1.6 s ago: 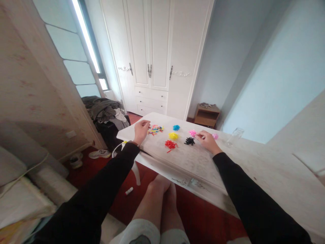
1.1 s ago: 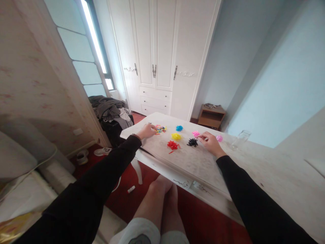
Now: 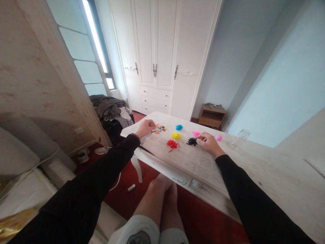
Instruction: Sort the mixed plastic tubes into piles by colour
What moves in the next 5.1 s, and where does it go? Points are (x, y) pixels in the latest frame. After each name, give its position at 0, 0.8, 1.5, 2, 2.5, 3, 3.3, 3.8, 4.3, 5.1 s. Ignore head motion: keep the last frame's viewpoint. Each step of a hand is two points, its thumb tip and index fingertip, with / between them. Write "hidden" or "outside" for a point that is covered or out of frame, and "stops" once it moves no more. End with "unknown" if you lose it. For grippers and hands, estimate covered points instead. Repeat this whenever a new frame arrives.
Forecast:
thin threading string: (197, 138) (196, 137) (194, 134) (195, 131) (196, 133) (193, 133) (195, 135) stops
small pink plastic tube: (155, 127) (174, 129) (192, 133) hidden hidden hidden hidden hidden hidden hidden
left hand: (157, 128)/(154, 128) (174, 129)/(174, 130) (193, 134)/(192, 138) (177, 123)/(176, 123) (180, 121)/(180, 123) (187, 133)/(188, 133) (173, 129)/(172, 132) (159, 123)/(158, 126) (151, 125)/(155, 124) (153, 126)/(155, 126)
right hand: (198, 139)/(196, 140) (196, 138)/(195, 139) (194, 134)/(194, 137) (198, 133)/(198, 135) (197, 134)/(197, 137) (195, 135)/(194, 137) (195, 135)/(194, 137) (195, 136)/(194, 139) stops

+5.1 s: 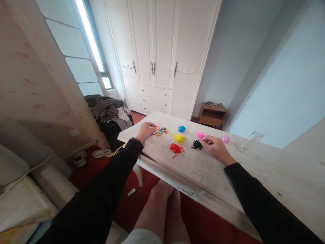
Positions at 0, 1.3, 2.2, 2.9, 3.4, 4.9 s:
thin threading string: (200, 140) (200, 141) (191, 134) stops
small pink plastic tube: (157, 127) (156, 126) (189, 134) (188, 130) (187, 131) (188, 133)
left hand: (153, 128)/(156, 127) (155, 126)/(156, 125) (188, 136)/(188, 137) (186, 133)/(188, 132) (187, 134)/(188, 134) (188, 135)/(187, 135)
right hand: (200, 141)/(200, 144) (200, 143)/(200, 146) (192, 137)/(192, 136) stops

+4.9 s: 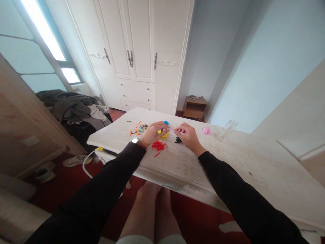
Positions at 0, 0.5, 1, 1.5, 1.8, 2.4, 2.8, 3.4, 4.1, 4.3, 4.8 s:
thin threading string: (173, 129) (179, 124) (184, 123) (187, 126) (172, 129) (171, 130) (174, 124) (164, 140) (168, 134) (171, 132) (175, 129)
small pink plastic tube: (170, 128) (161, 123) (163, 121) (165, 125) (168, 128) (170, 130) (161, 123) hidden hidden hidden hidden
left hand: (169, 130)/(169, 130) (160, 123)/(160, 127) (163, 124)/(163, 121) (165, 125)/(166, 127) (168, 129)/(168, 131) (169, 132)/(169, 134) (160, 125)/(162, 127) (157, 122)/(159, 124) (128, 124)/(130, 124) (132, 122)/(133, 120) (176, 130)/(173, 126)
right hand: (175, 131)/(174, 133) (185, 124)/(184, 127) (188, 125)/(187, 126) (189, 125)/(190, 130) (174, 131)/(174, 130) (172, 131)/(172, 134) (182, 125)/(182, 129) (165, 142)/(163, 143) (171, 137)/(167, 136) (174, 134)/(171, 133) (177, 131)/(176, 132)

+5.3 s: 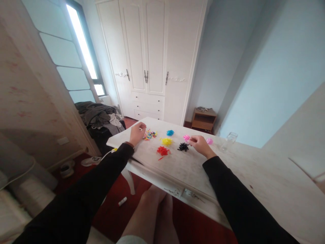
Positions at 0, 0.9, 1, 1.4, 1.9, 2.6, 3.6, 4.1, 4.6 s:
left hand: (144, 129)/(147, 128) (144, 135)/(146, 133) (144, 135)/(146, 132) (145, 135)/(146, 133) (145, 135)/(146, 133) (144, 133)/(145, 131) (146, 132)/(145, 131) stops

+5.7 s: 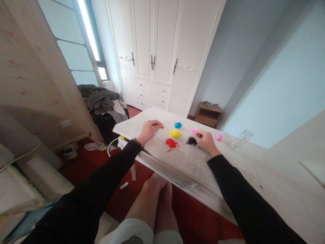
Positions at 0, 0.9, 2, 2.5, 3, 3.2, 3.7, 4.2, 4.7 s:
thin threading string: (195, 134) (175, 137) stops
small orange plastic tube: (163, 125) (174, 136) stops
left hand: (162, 126)/(162, 127) (174, 139)/(174, 139) (171, 138)/(173, 138) stops
right hand: (193, 135)/(196, 140) (177, 138)/(177, 141) (177, 138)/(178, 141) (177, 138)/(177, 141) (177, 138)/(177, 142) (177, 138)/(177, 142) (177, 139)/(177, 143) (176, 140)/(176, 139) (176, 139)/(176, 140)

